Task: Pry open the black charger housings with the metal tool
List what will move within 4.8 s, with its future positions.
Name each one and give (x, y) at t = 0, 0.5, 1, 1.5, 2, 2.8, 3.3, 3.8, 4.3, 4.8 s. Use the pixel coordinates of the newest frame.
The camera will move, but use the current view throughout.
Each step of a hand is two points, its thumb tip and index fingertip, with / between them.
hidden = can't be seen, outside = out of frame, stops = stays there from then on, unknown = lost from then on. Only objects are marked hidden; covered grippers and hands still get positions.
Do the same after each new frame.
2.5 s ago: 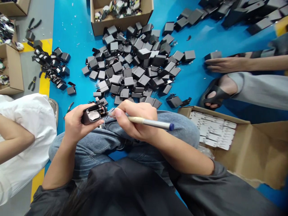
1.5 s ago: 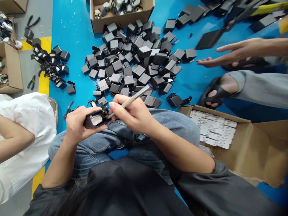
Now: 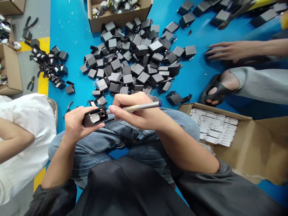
metal pry tool with blue cap: (133, 109) (195, 125) (134, 127) (132, 124) (130, 125) (122, 123) (138, 112) (118, 117) (119, 112) (115, 110)
black charger housing: (94, 117) (92, 109) (98, 114) (98, 115) (100, 115) (101, 111) (94, 106) (88, 113) (97, 112) (91, 111)
left hand: (104, 124)/(96, 108) (103, 118)/(94, 103) (106, 125)/(100, 104) (107, 126)/(102, 106) (109, 121)/(103, 105) (106, 116)/(105, 105) (102, 111)/(96, 100) (90, 111)/(86, 102) (105, 119)/(100, 97) (104, 114)/(92, 99)
right hand: (107, 109)/(121, 117) (133, 107)/(136, 121) (108, 121)/(110, 126) (106, 121)/(109, 124) (107, 119)/(109, 122) (103, 116)/(107, 119) (112, 102)/(113, 107) (104, 117)/(95, 114) (111, 108)/(99, 109) (102, 113)/(97, 105)

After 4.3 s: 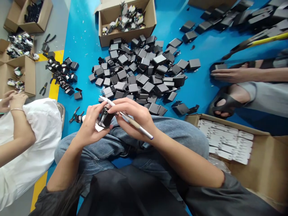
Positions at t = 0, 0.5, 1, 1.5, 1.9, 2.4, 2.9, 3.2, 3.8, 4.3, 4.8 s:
metal pry tool with blue cap: (126, 118) (123, 117) (122, 118) (136, 139) (134, 141) (130, 146) (128, 146) (126, 143) (143, 136) (122, 109) (122, 109)
black charger housing: (105, 117) (100, 116) (101, 116) (102, 115) (103, 115) (103, 117) (104, 116) (105, 115) (101, 110) (101, 108) (80, 80)
left hand: (112, 125)/(109, 103) (111, 119)/(101, 105) (112, 125)/(101, 103) (112, 125)/(97, 104) (115, 132)/(97, 111) (114, 130)/(99, 112) (108, 124)/(100, 114) (109, 124)/(103, 113) (107, 118)/(98, 103) (99, 113)/(98, 99) (86, 81)/(82, 77)
right hand: (119, 115)/(108, 114) (111, 119)/(106, 111) (114, 115)/(108, 112) (116, 131)/(109, 131) (111, 131)/(109, 132) (109, 131)/(107, 135) (108, 131)/(107, 135) (110, 127)/(108, 132) (118, 124)/(115, 127) (112, 108)/(108, 100) (115, 106)/(109, 100)

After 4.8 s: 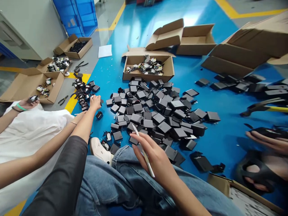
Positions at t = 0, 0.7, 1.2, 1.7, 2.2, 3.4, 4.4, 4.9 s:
metal pry tool with blue cap: (144, 151) (140, 157) (133, 154) (139, 143) (143, 158) (184, 199) (168, 184) (164, 170)
black charger housing: (99, 115) (99, 115) (100, 114) (120, 124) (147, 180) (120, 162) (125, 166) (128, 165)
left hand: (104, 103)/(101, 99) (103, 108)/(100, 102) (100, 116)/(99, 113) (115, 127)/(113, 116) (121, 151)/(120, 133) (122, 156)/(119, 138) (127, 161)/(124, 144) (129, 162)/(126, 145)
right hand: (135, 145)/(130, 136) (133, 147)/(126, 139) (128, 149)/(123, 142) (129, 142)/(129, 128) (121, 163)/(129, 141) (155, 173)/(145, 168) (141, 163)/(144, 169) (139, 156)/(146, 166)

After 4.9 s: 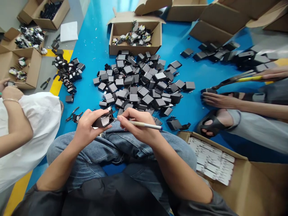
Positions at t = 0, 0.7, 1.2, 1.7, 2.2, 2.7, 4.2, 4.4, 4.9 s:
metal pry tool with blue cap: (137, 124) (131, 128) (128, 126) (123, 125) (128, 125) (125, 124) (134, 133) (134, 130) (134, 130)
black charger housing: (104, 119) (100, 117) (101, 117) (98, 116) (100, 116) (96, 116) (107, 120) stops
left hand: (111, 126)/(108, 112) (108, 121)/(105, 109) (108, 121)/(106, 109) (107, 120)/(104, 108) (106, 119)/(103, 108) (104, 119)/(102, 108) (111, 126)/(111, 110) stops
right hand: (118, 117)/(124, 124) (117, 121)/(115, 122) (115, 120)/(113, 121) (113, 120)/(110, 120) (115, 119)/(113, 120) (113, 120)/(111, 120) (115, 127)/(115, 127) stops

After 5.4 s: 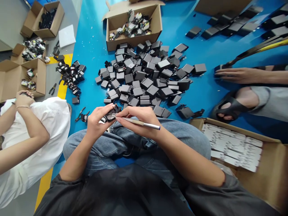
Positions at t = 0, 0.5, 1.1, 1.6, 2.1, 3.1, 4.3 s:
metal pry tool with blue cap: (137, 122) (132, 122) (134, 118) (133, 121) (133, 121) (134, 122) (130, 125)
left hand: (117, 118)/(115, 106) (115, 116)/(114, 105) (117, 117)/(116, 105) (114, 115)/(115, 105) (114, 115)/(115, 105) (113, 115)/(112, 103) (111, 115)/(112, 104)

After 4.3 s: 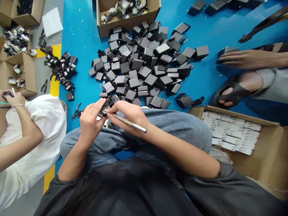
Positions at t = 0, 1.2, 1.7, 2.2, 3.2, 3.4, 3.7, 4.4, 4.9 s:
metal pry tool with blue cap: (126, 121) (128, 115) (144, 104) (128, 127) (148, 111) (149, 111) (147, 110) (146, 109) (142, 108)
black charger housing: (105, 109) (103, 105) (100, 106) (100, 105) (104, 111) stops
left hand: (106, 111)/(106, 99) (105, 108)/(102, 96) (107, 112)/(99, 98) (102, 109)/(98, 95) (105, 112)/(104, 100) (104, 112)/(105, 100) (104, 111)/(104, 100) (104, 112)/(104, 102) (104, 114)/(107, 103)
right hand: (109, 113)/(110, 117) (112, 107)/(115, 110) (120, 94)/(127, 101) (109, 117)/(103, 118) (120, 105)/(119, 107) (121, 105)/(120, 109) (120, 105)/(119, 109) (118, 106)/(119, 109) (116, 106)/(118, 109)

